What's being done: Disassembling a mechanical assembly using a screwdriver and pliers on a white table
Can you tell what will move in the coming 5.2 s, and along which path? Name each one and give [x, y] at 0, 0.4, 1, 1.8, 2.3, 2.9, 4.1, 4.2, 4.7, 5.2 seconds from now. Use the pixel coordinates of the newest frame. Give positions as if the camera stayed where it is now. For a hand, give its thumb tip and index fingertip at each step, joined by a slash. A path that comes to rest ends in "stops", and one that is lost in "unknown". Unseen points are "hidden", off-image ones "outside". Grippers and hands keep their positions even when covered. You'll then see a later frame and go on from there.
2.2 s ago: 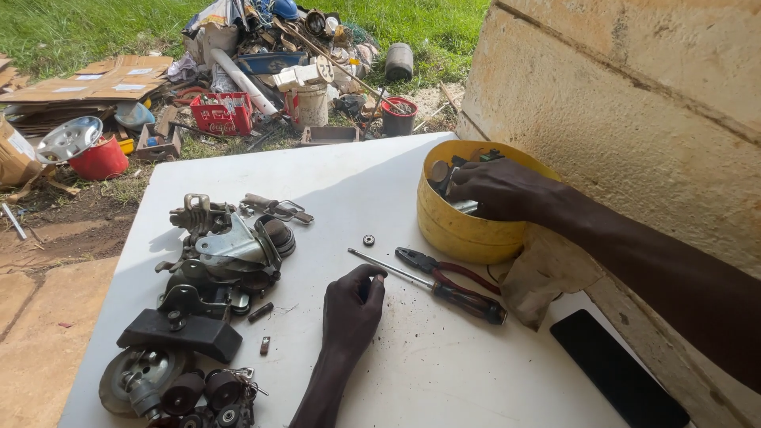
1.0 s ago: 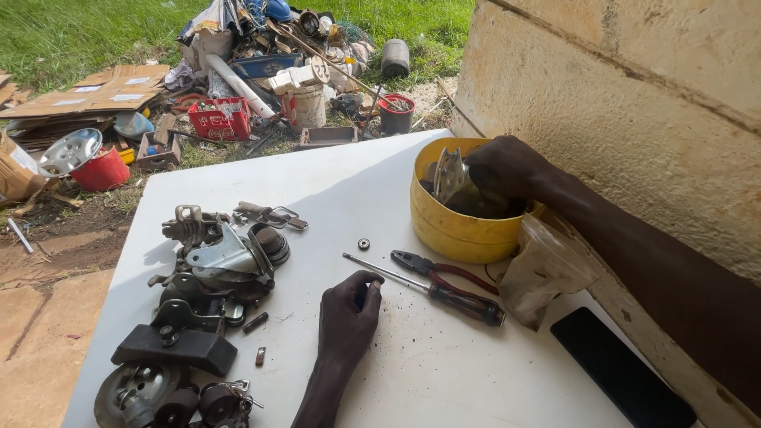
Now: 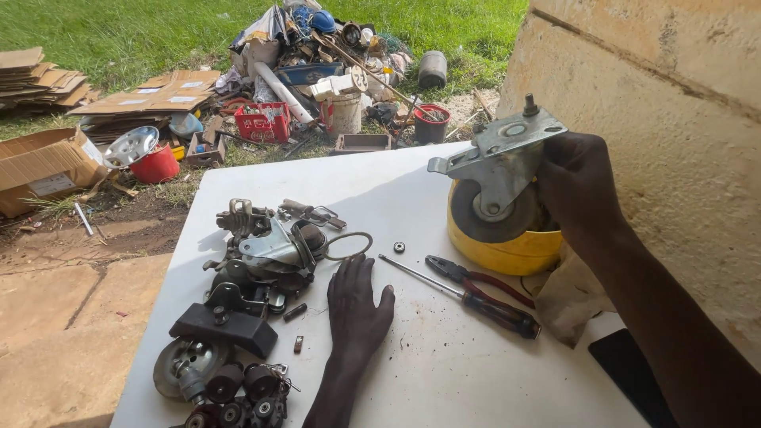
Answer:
swivel caster wheel with metal plate: [499, 170] [432, 260] [417, 292] [427, 327] [427, 327] [427, 327] [401, 291] [404, 292] [406, 294] [406, 298]
thin beige ring: [347, 246] [347, 246] [347, 246] [388, 268] [408, 239] [504, 221] stops
short metal bolt with washer: [530, 102] [462, 205] [430, 266] hidden hidden hidden [421, 265] [422, 264] [420, 262] hidden
small metal nut: [530, 111] [463, 210] [430, 267] hidden hidden hidden [421, 265] [422, 264] [422, 262] hidden
left hand: [386, 289]/[371, 262] [369, 288]/[373, 272] [354, 263]/[365, 256] [384, 290]/[388, 284] [387, 263]/[383, 241] [404, 281]/[413, 263] [410, 306]/[411, 288] [413, 304]/[411, 290] [414, 297]/[412, 286] [419, 307]/[416, 293]
right hand: [518, 158]/[507, 161] [461, 239]/[448, 255] [426, 272]/[421, 285] [442, 280]/[420, 272] [430, 221]/[422, 224] [472, 409]/[466, 354] [454, 264]/[451, 293] [446, 270]/[442, 289] [438, 272]/[426, 259] [427, 277]/[420, 265]

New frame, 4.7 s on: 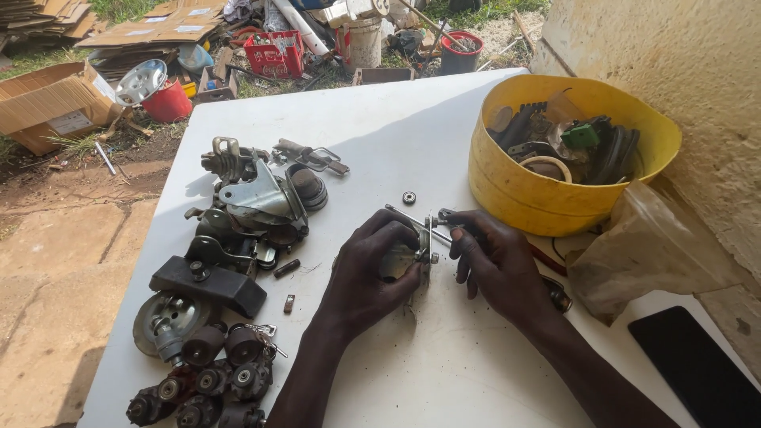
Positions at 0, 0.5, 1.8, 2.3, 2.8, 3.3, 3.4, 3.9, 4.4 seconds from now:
left hand: [423, 263]/[421, 250] [429, 276]/[426, 260] [434, 221]/[437, 233] [434, 228]/[438, 228] [433, 222]/[438, 229] [427, 228]/[432, 217] [409, 222]/[413, 211] [410, 214]/[416, 222] [415, 225]/[421, 218]
right hand: [455, 232]/[442, 216] [441, 238]/[434, 223] [445, 242]/[444, 217] [447, 238]/[444, 214] [449, 238]/[443, 220] [442, 224]/[436, 219] [425, 222]/[418, 213] [427, 233]/[423, 216] [432, 230]/[429, 210]

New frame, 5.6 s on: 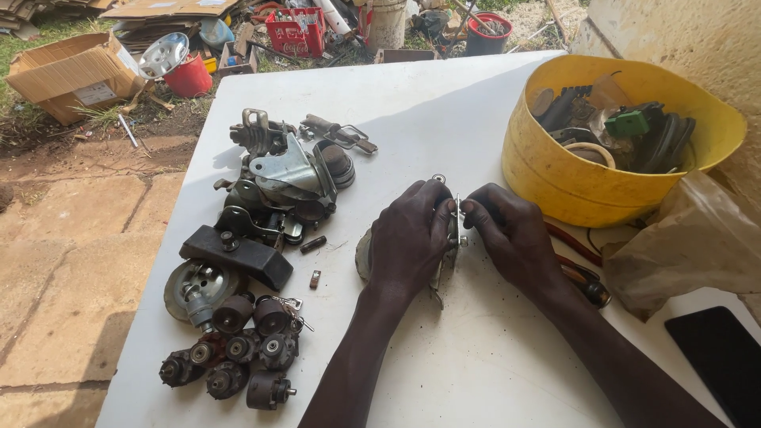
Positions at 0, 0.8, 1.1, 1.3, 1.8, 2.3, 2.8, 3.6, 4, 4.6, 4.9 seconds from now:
right hand: [470, 202]/[462, 201] [463, 202]/[456, 191] [463, 209]/[460, 191] [474, 197]/[465, 188] [461, 210]/[461, 189] [470, 209]/[467, 179] [461, 209]/[458, 194] [470, 212]/[462, 184] [470, 211]/[465, 177] [463, 209]/[459, 186] [470, 201]/[460, 193]

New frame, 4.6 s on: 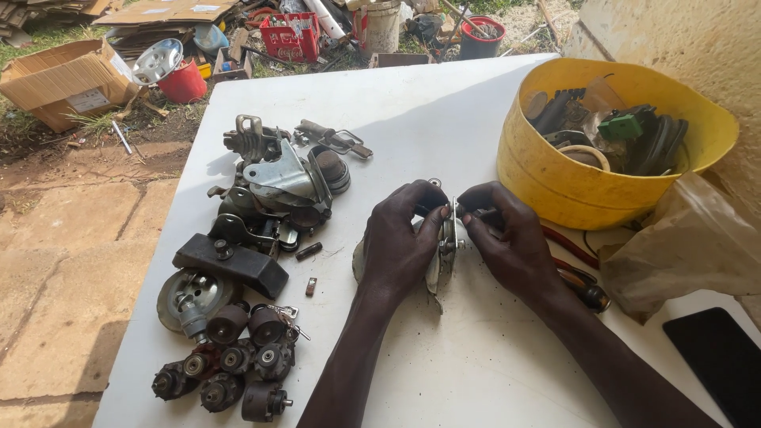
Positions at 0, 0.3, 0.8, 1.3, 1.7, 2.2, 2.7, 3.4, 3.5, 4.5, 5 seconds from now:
swivel caster wheel with metal plate: [440, 253] [440, 252] [439, 253] [438, 253] [438, 254] [439, 253] [439, 253] [374, 250] stops
short metal bolt with washer: hidden hidden hidden [456, 209] [455, 210] [456, 211] [456, 210] [438, 196] [437, 189] [454, 231] [463, 245]
small metal nut: hidden hidden hidden [460, 209] [460, 211] [463, 212] [463, 210] [465, 207] [468, 208] [468, 236] [476, 243]
left hand: [444, 204]/[449, 200] [444, 203]/[449, 198] [442, 205]/[447, 200] [440, 206]/[445, 199] [441, 206]/[446, 199] [442, 204]/[446, 198] [441, 206]/[446, 200] [423, 195]/[427, 186] [426, 191]/[429, 182] [444, 234]/[455, 220] [455, 244]/[467, 228]
right hand: [460, 213]/[456, 191] [466, 205]/[456, 197] [462, 215]/[457, 188] [475, 207]/[460, 194] [465, 206]/[451, 197] [472, 207]/[458, 191] [474, 202]/[457, 202] [465, 212]/[461, 194] [468, 209]/[464, 192] [468, 249]/[472, 225] [478, 256]/[475, 230]

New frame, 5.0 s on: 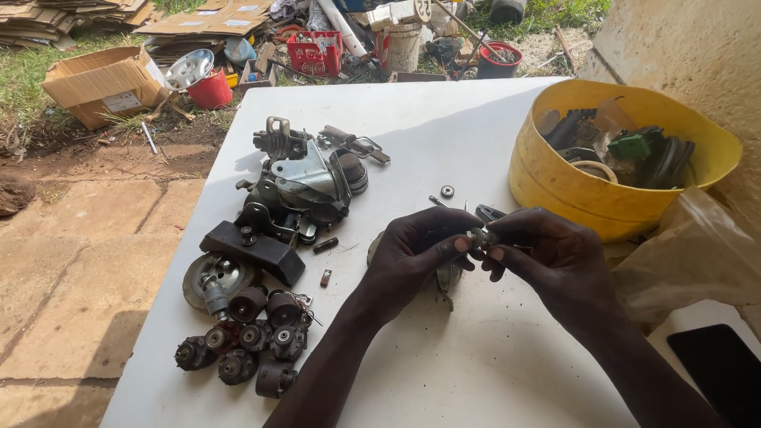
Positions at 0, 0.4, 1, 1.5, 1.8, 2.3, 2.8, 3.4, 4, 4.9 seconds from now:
short metal bolt with washer: [477, 241] [475, 253] [473, 259] [481, 256] [482, 256] [479, 261] [479, 258] [478, 253] [476, 262] [476, 260]
small metal nut: [489, 243] [485, 256] [485, 260] [491, 255] [491, 256] [490, 261] [489, 259] [488, 254] [486, 262] [484, 261]
left hand: [470, 240]/[481, 226] [465, 255]/[476, 245] [465, 264]/[476, 258] [469, 264]/[477, 256] stops
right hand: [490, 255]/[489, 230] [486, 273]/[478, 250] [492, 260]/[481, 272] [502, 250]/[499, 280] [505, 243]/[509, 290] [535, 232]/[481, 277] [491, 263]/[485, 265] [493, 261]/[486, 268] [487, 271]/[482, 270] [490, 260]/[476, 271]

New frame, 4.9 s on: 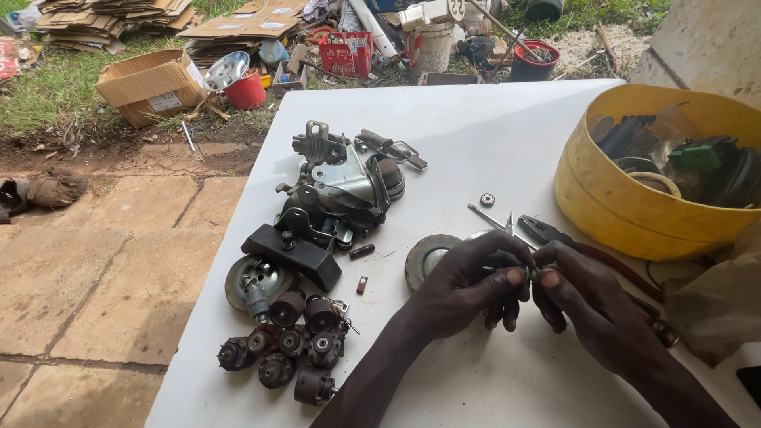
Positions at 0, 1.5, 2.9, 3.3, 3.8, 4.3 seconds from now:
right hand: [542, 274]/[524, 284] [545, 270]/[536, 266] [534, 275]/[532, 274] [538, 273]/[535, 288] [540, 273]/[539, 279] [544, 272]/[545, 315]

